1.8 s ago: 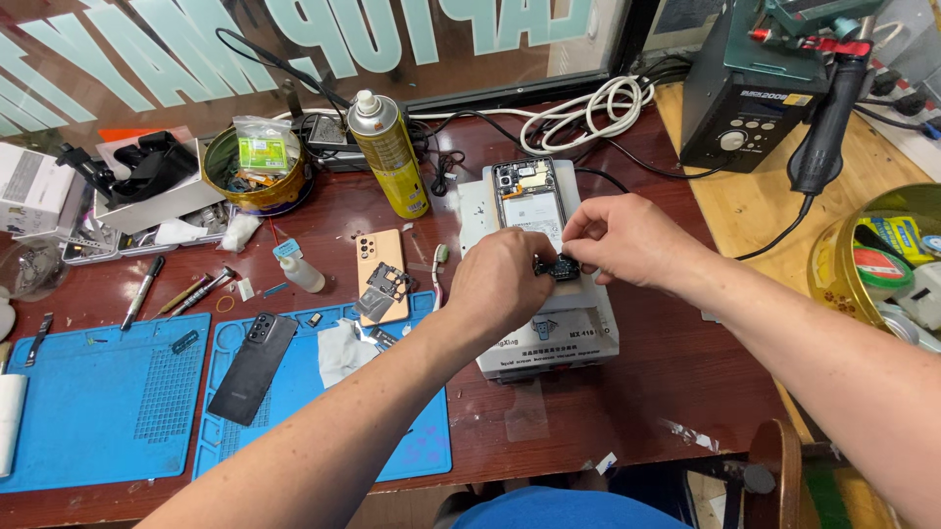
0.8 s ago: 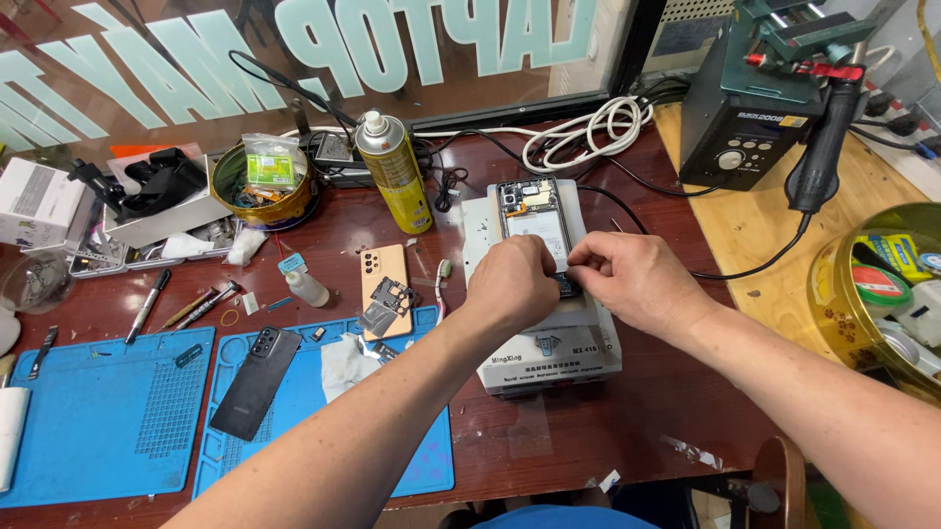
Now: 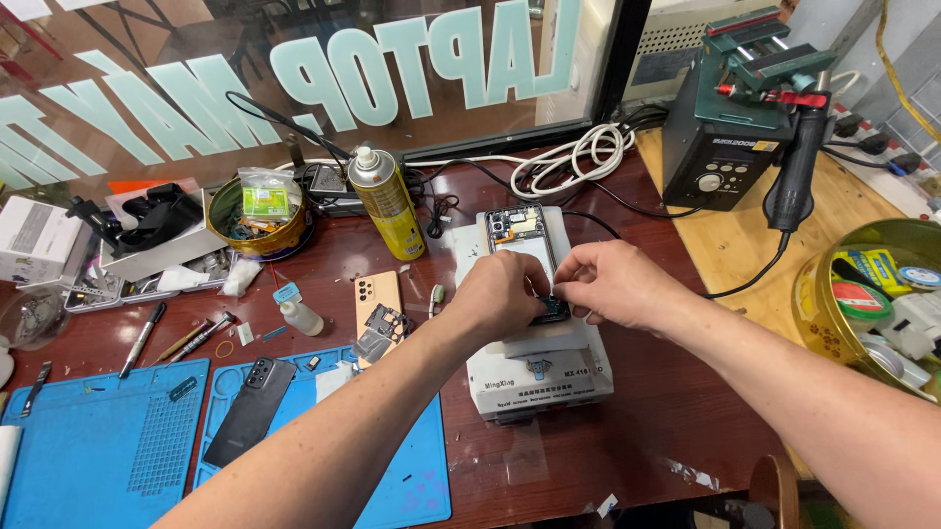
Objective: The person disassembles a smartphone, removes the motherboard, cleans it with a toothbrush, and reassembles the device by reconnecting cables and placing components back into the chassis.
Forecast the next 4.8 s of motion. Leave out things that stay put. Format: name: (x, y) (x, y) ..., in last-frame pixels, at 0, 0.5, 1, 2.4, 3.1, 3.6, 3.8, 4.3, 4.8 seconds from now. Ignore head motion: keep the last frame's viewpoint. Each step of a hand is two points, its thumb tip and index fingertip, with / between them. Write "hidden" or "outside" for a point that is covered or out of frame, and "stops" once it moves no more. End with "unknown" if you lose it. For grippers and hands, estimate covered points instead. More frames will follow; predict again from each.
left hand: (539, 309)/(540, 293) (539, 309)/(542, 294) (539, 307)/(543, 289) (537, 324)/(549, 299) (539, 325)/(532, 307) stops
right hand: (558, 290)/(559, 291) (563, 282)/(561, 288) (564, 287)/(562, 289) (570, 293)/(566, 283) (566, 325)/(567, 303) stops

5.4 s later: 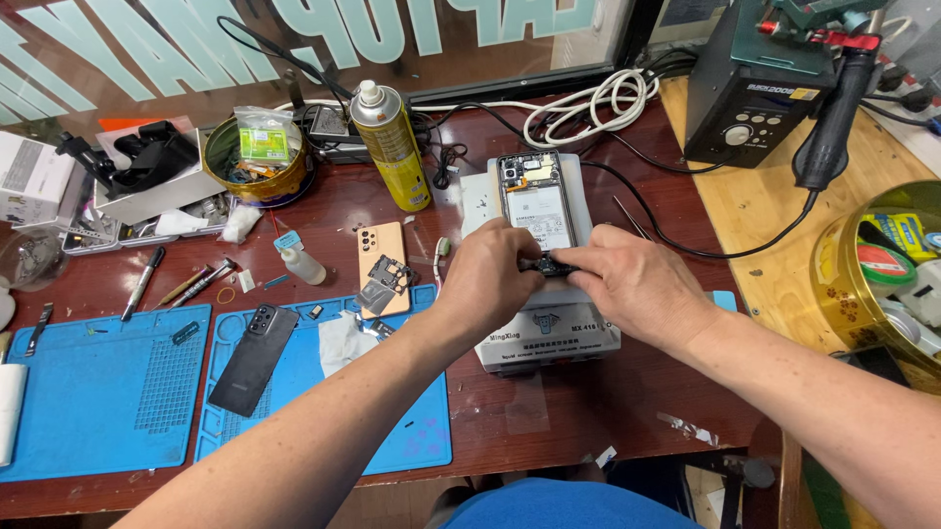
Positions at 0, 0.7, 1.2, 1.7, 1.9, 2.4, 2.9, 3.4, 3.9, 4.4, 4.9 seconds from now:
left hand: (537, 280)/(532, 260) (533, 277)/(523, 247) (535, 278)/(522, 257) (530, 282)/(547, 252) (533, 286)/(554, 258) (533, 288)/(556, 258) (535, 292)/(552, 260) (537, 292)/(550, 260) (547, 289)/(559, 257) (556, 280)/(554, 268) (463, 238)/(463, 234)
right hand: (574, 279)/(558, 257) (575, 278)/(565, 251) (565, 275)/(552, 261) (592, 267)/(586, 236) (590, 268)/(577, 239) (586, 281)/(576, 258) (582, 288)/(573, 257) (583, 292)/(576, 255) (588, 277)/(578, 252) (630, 246)/(638, 243) (596, 253)/(618, 249)

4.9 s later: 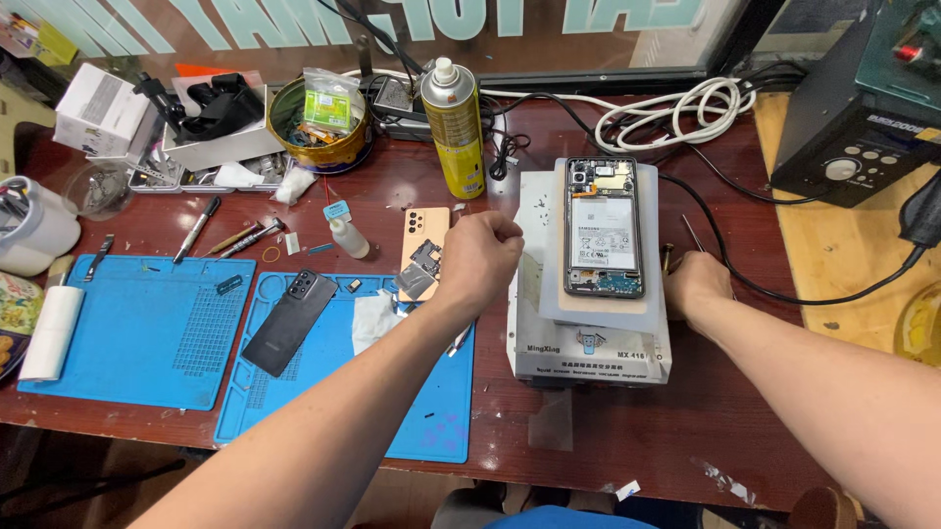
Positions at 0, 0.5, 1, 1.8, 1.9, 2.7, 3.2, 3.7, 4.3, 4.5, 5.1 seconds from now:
brass precision screwdriver: (668, 263) (693, 191) (660, 165) (733, 230) (737, 229) (718, 198) (698, 218) (695, 243) (682, 272) (681, 273) (655, 287)
tiny screw: hidden hidden hidden hidden hidden (606, 220) (596, 237) (608, 247) hidden hidden hidden
left hand: (517, 238)/(517, 234) (532, 241)/(538, 234) (546, 243)/(548, 240) (529, 226)/(516, 209) (552, 227)/(537, 204) (595, 218)/(592, 204) (583, 233)/(580, 219) (604, 249)/(597, 237) (580, 311)/(593, 290) (579, 311)/(594, 290) (570, 318)/(595, 290)
right hand: (652, 274)/(677, 273) (701, 218)/(722, 212) (679, 201)/(710, 184) (709, 230)/(803, 154) (707, 221)/(798, 142) (658, 185)/(740, 87) (642, 197)/(700, 108) (642, 215)/(700, 136) (641, 256)/(690, 176) (640, 258)/(689, 178) (622, 267)/(659, 187)

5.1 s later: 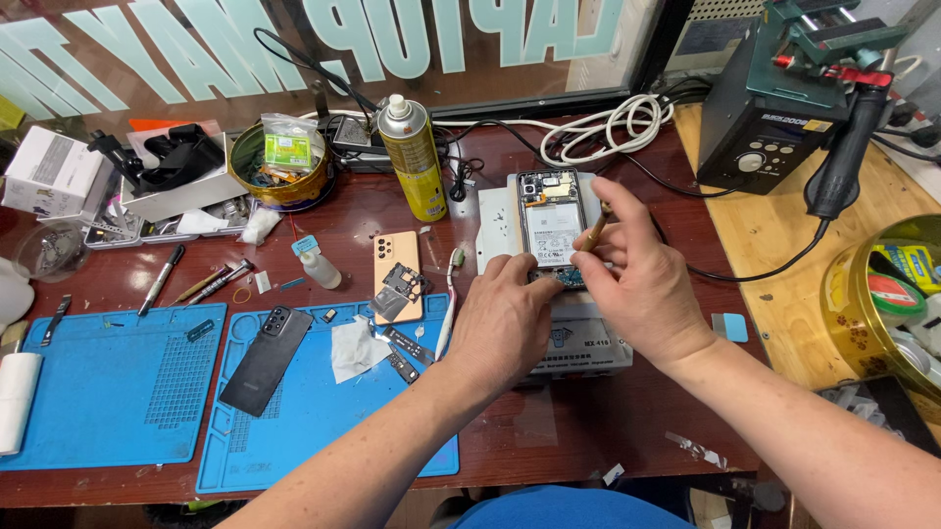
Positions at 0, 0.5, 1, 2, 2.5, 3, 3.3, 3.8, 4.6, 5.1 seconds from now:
brass precision screwdriver: (594, 234) (585, 242) (575, 241) (581, 241) (595, 239) (613, 225) (662, 250) (616, 246) (672, 271) (680, 301)
left hand: (539, 312)/(557, 284) (555, 300)/(545, 269) (557, 297)/(551, 281) (554, 301)/(551, 286) (552, 299)/(551, 285) (559, 297)/(550, 270) (568, 308)/(567, 274) (504, 261)/(486, 239) (481, 249)/(484, 242) (495, 252)/(500, 249)
right hand: (578, 258)/(599, 183) (577, 233)/(584, 213) (564, 244)/(554, 211) (573, 256)/(572, 225) (578, 257)/(575, 225) (603, 228)/(603, 190) (644, 225)/(642, 176) (581, 267)/(592, 235) (668, 216)/(643, 233) (669, 246)/(647, 258)

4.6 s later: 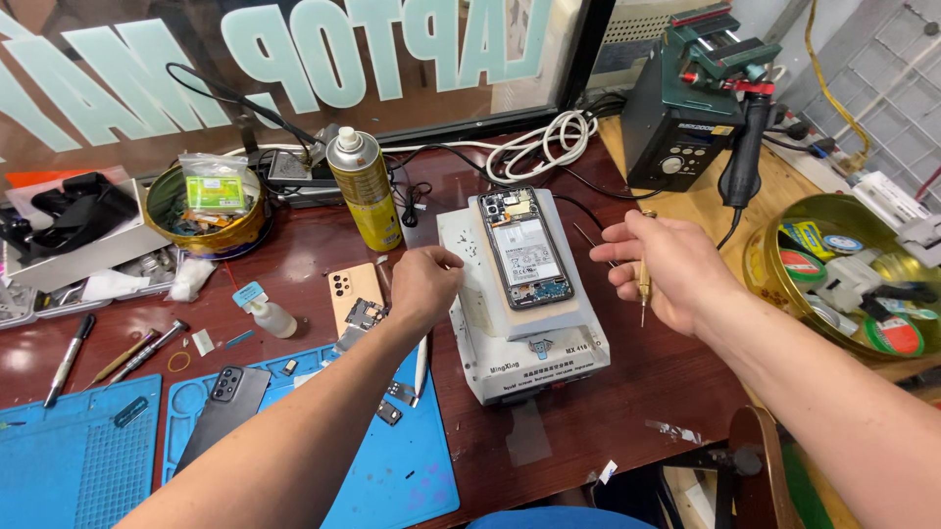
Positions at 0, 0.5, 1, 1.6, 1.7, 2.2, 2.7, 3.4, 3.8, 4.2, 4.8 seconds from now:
brass precision screwdriver: (644, 270) (657, 297) (649, 293) (663, 290) (666, 286) (670, 287) (666, 291) (675, 289) (674, 287) (672, 281) (619, 227)
left hand: (456, 271)/(458, 263) (472, 272)/(475, 269) (475, 281)/(477, 272) (483, 269)/(476, 271) (484, 272)/(478, 273) (480, 279)/(474, 274) (484, 274)/(478, 273) (481, 268)/(474, 269) (479, 272)/(473, 270) (471, 283)/(469, 275) (487, 247)/(473, 237)
right hand: (634, 221)/(612, 238) (641, 249)/(620, 261) (638, 245)/(613, 259) (648, 246)/(624, 261) (651, 243)/(627, 259) (651, 240)/(628, 258) (651, 241)/(627, 263) (658, 239)/(632, 260) (657, 236)/(632, 255) (655, 230)/(631, 251) (631, 204)/(620, 210)

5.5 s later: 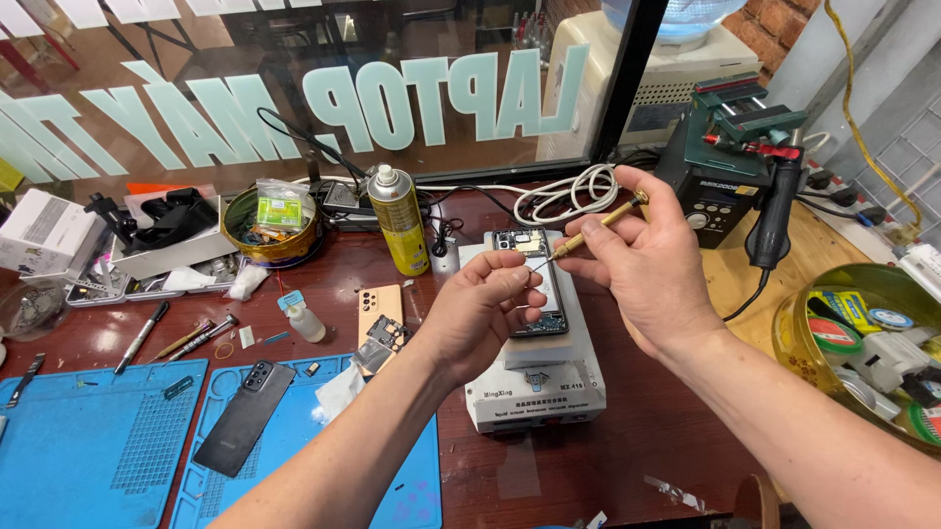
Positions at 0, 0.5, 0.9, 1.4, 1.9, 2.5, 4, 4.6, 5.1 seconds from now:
brass precision screwdriver: (594, 229) (572, 240) (561, 269) (557, 276) (548, 282) (541, 288) stops
left hand: (521, 271)/(521, 262) (534, 284)/(531, 268) (513, 328)/(537, 284) (511, 335)/(536, 294) (499, 342)/(525, 302) (503, 343)/(521, 302) (517, 336)/(502, 298) stops
right hand: (593, 221)/(613, 175) (564, 241)/(565, 198) (554, 272)/(547, 236) (552, 281)/(545, 243) (542, 290)/(533, 248) (527, 304)/(526, 261) (537, 293)/(522, 258) (533, 296)/(519, 255) (538, 296)/(519, 242)

